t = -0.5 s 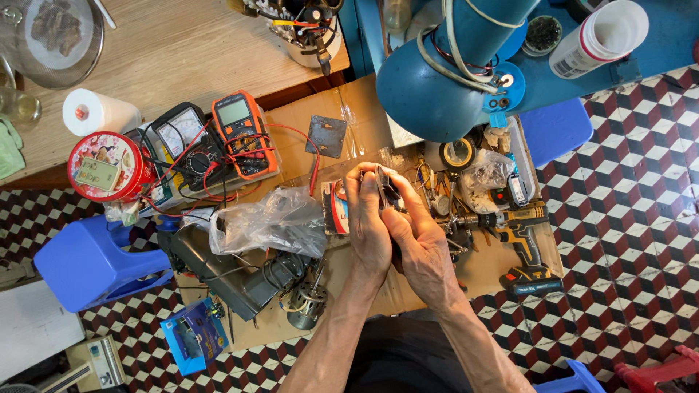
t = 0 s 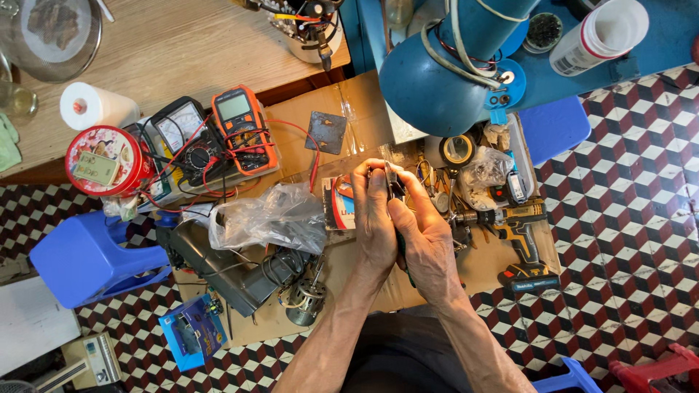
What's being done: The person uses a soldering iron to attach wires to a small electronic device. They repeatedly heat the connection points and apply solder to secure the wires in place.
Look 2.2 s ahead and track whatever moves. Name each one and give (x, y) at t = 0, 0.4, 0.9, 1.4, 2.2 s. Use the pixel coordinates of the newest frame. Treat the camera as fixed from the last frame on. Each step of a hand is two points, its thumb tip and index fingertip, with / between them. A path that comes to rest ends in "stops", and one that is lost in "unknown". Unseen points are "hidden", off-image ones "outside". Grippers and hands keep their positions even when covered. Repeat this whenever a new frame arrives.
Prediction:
left hand: (373, 177)/(386, 169) (354, 166)/(376, 158) (359, 173)/(379, 166) (361, 169)/(376, 160) (361, 168)/(383, 164)

